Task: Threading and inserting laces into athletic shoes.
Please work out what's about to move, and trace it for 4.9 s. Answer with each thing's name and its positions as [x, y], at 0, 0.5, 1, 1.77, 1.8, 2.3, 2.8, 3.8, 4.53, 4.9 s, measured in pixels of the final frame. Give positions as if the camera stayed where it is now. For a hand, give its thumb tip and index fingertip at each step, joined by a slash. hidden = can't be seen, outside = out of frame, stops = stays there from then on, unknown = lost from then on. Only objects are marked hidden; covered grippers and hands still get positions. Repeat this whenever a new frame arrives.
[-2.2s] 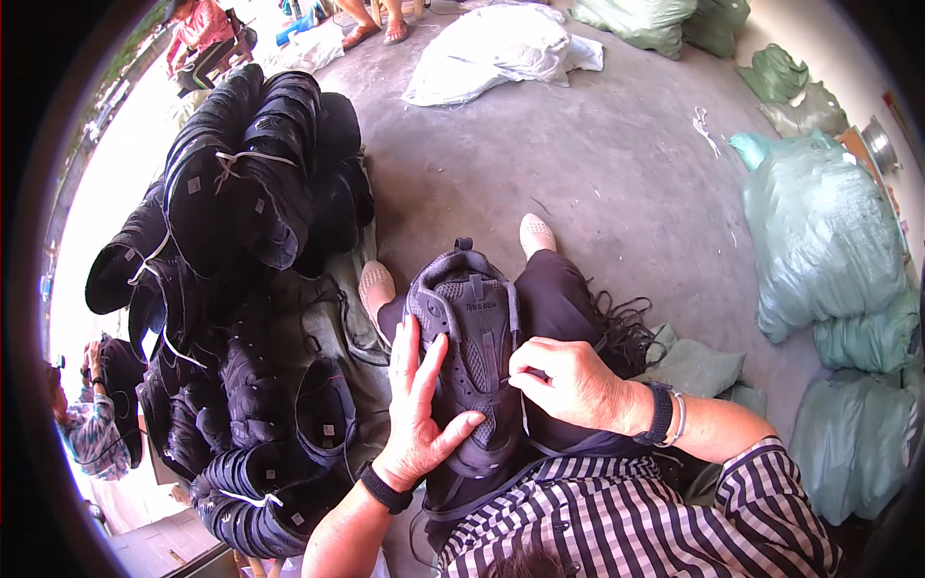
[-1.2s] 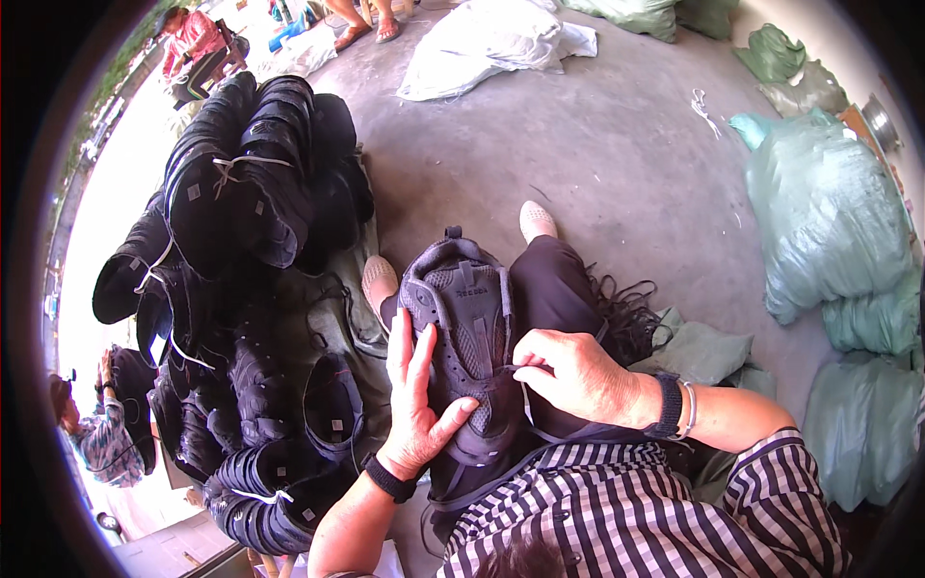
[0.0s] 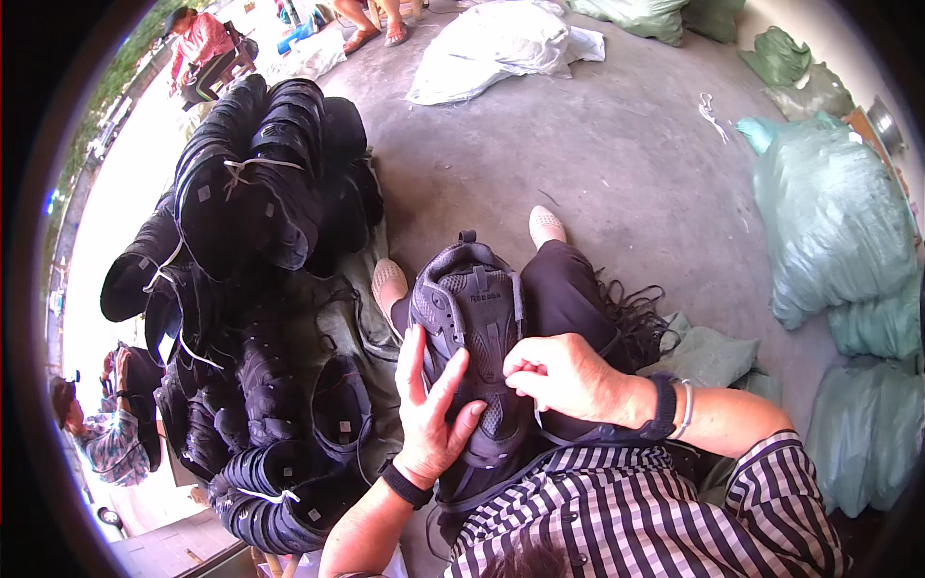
dark gray athletic shoe: [473, 350] [459, 349] [448, 358] [448, 358] [448, 358] [448, 358] [448, 358] [462, 350] [491, 336] [491, 331]
dark gray shoelace: [504, 381] [498, 373] [461, 382] [499, 369] [499, 368] [471, 384] [478, 373] [508, 388] [545, 361] [547, 356]
left hand: [486, 403]/[465, 354] [472, 387]/[470, 375] [206, 435]/[215, 413] [186, 371]/[194, 376] [187, 371]/[195, 376] [194, 417]/[200, 412] [262, 408]/[266, 399] [496, 357]/[494, 355] [526, 367]/[522, 347] [531, 362]/[528, 343]
right hand: [511, 381]/[511, 380] [526, 367]/[521, 355] [582, 377]/[555, 335] [735, 267]/[730, 272] [745, 264]/[739, 266] [814, 356]/[815, 363] [648, 272]/[636, 265] [525, 381]/[529, 382] [544, 367]/[545, 380] [537, 361]/[544, 374]

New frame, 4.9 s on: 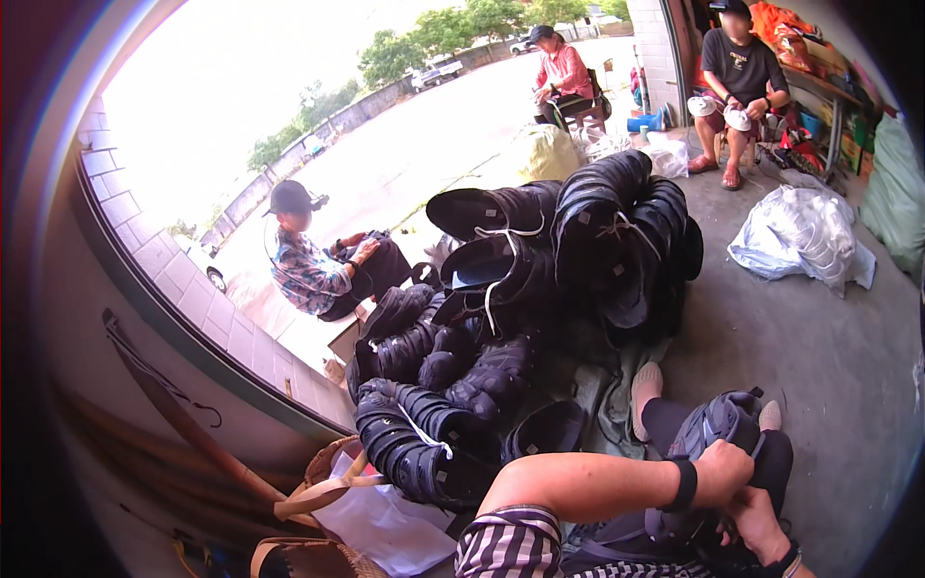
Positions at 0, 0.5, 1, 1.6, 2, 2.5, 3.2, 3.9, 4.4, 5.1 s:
dark gray athletic shoe: [705, 462] [704, 464] [704, 453] [701, 450] [702, 449] [702, 450] [705, 445] [694, 447] [686, 454] [683, 459]
dark gray shoelace: [730, 499] [728, 500] [719, 517] [715, 514] [716, 510] [717, 509] [735, 474] [727, 473] [723, 481] [718, 482]
left hand: [717, 497]/[724, 484] [717, 499]/[722, 484] [716, 500]/[716, 486] [715, 496]/[713, 483] [716, 496]/[711, 485] [714, 498]/[709, 489] [734, 463]/[734, 462] [736, 450]/[731, 451] [709, 477]/[705, 470] [700, 478]/[689, 479]
right hand: [724, 497]/[718, 509] [721, 496]/[715, 506] [716, 498]/[705, 511] [712, 499]/[702, 509] [713, 498]/[704, 505] [716, 497]/[709, 502] [729, 489]/[740, 474] [710, 511]/[721, 484] [707, 507]/[721, 488] [707, 504]/[718, 486]

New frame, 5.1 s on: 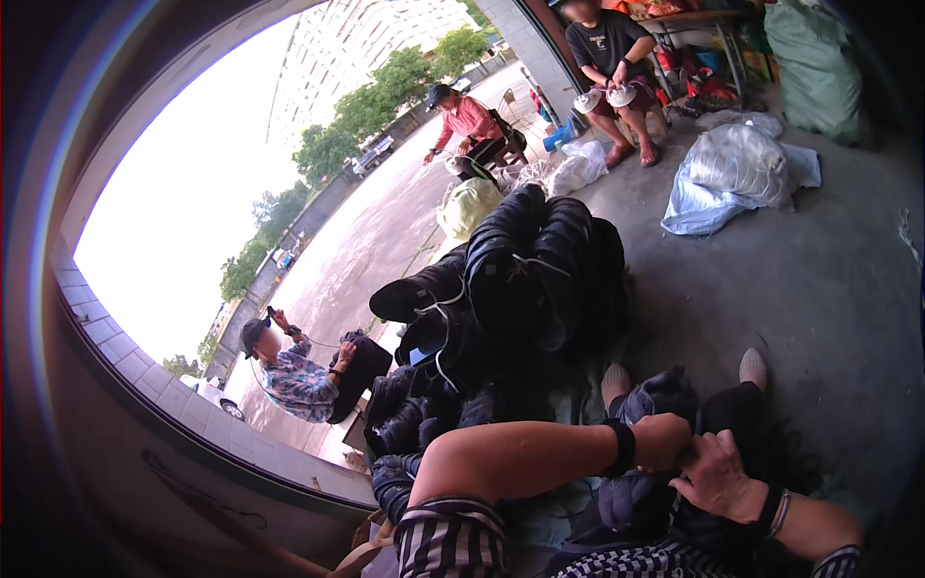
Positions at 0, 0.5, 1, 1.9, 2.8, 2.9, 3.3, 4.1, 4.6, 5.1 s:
dark gray shoelace: [682, 460] [680, 469] [679, 468] [681, 467] [688, 445] [690, 444] [722, 430] [662, 471] [661, 470] [653, 466]
left hand: [665, 461]/[655, 465] [651, 469]/[649, 470] [659, 470]/[646, 474] [665, 464]/[658, 468] [678, 433]/[686, 421] [675, 431]/[686, 426] [679, 427]/[688, 436] [618, 470]/[624, 464] [643, 478]/[634, 484] [641, 474]/[630, 482]
right hand: [675, 484]/[678, 465] [668, 489]/[676, 469] [669, 485]/[673, 466] [677, 483]/[679, 471] [678, 460]/[688, 461] [679, 460]/[689, 463] [783, 375]/[776, 396] [678, 519]/[682, 516] [678, 425]/[669, 440] [663, 458]/[654, 468]

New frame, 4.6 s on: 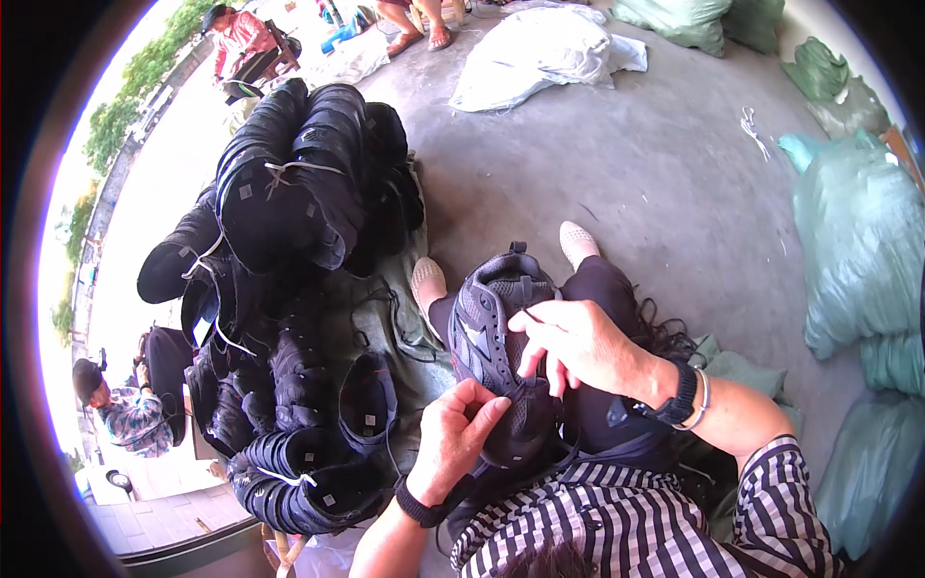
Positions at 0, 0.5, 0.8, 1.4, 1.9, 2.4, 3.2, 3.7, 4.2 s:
dark gray shoelace: [520, 387] [506, 382] [512, 375] [505, 371] [532, 368] [531, 363] [542, 333] [547, 356] [527, 345]
left hand: [501, 400]/[492, 408] [496, 395]/[486, 406] [509, 386]/[494, 395] [503, 384]/[484, 383] [510, 365]/[506, 351] [518, 386]/[514, 366] [528, 389]/[515, 374] [538, 372]/[531, 352] [514, 362]/[512, 344]
right hand: [526, 329]/[518, 349] [517, 372]/[509, 383] [528, 374]/[510, 379] [526, 381]/[507, 376] [531, 375]/[526, 375] [524, 372]/[521, 373] [536, 290]/[536, 294] [554, 342]/[548, 337] [531, 332]/[522, 342]

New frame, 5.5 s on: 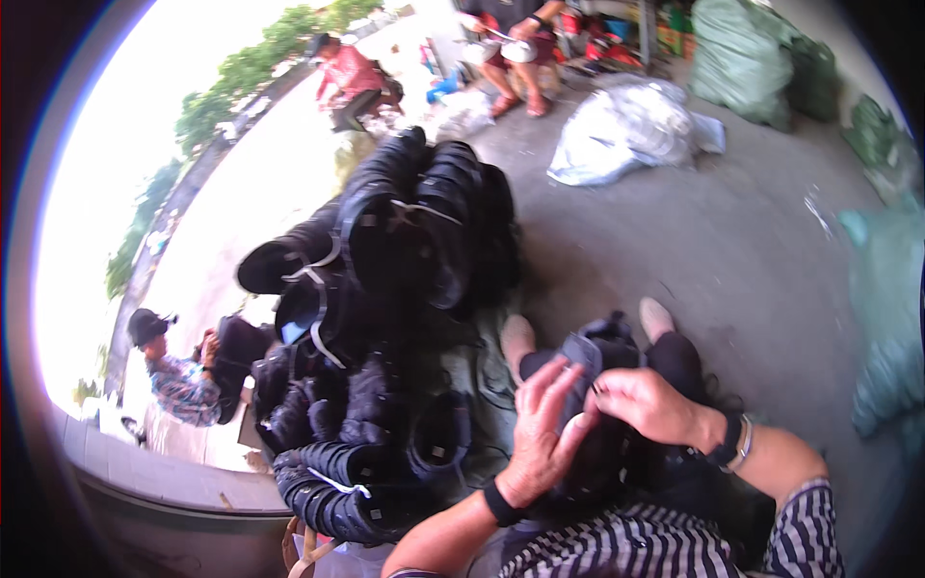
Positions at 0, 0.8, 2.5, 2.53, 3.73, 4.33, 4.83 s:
dark gray shoelace: [596, 393] [652, 377] [592, 424] [592, 426] [605, 424] [596, 424] [602, 417]
left hand: [597, 423]/[581, 377] [585, 415]/[585, 369] [575, 453]/[556, 446] [577, 454]/[555, 447] [551, 441]/[549, 430] [523, 446]/[517, 438] [588, 470]/[533, 402]

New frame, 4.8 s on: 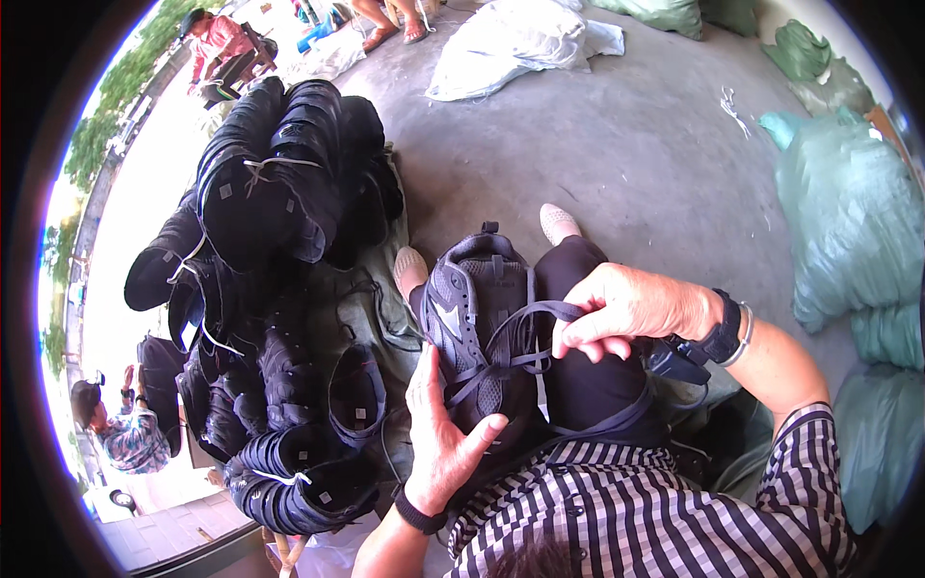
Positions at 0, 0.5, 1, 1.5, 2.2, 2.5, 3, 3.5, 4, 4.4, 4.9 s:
dark gray shoelace: [503, 357] [512, 281] [515, 256] [534, 282] [500, 389] [527, 332] [491, 356] [484, 358] [497, 355] stops
left hand: [506, 418]/[426, 349] [512, 420]/[440, 344] [508, 422]/[443, 347] [504, 407]/[459, 349] [508, 376]/[511, 343] [419, 323]/[446, 341] [233, 388]/[233, 404] [281, 335]/[290, 341] [447, 373]/[448, 402] [430, 354]/[445, 348] [448, 371]/[458, 386]
right hand: [564, 329]/[560, 341] [561, 80]/[557, 113] [525, 48]/[534, 114] [512, 185]/[501, 189] [560, 454]/[565, 411] [679, 392]/[665, 341] [758, 301]/[753, 305] [664, 255]/[657, 229] [553, 303]/[543, 281] [543, 354]/[545, 352] [537, 354]/[544, 352]

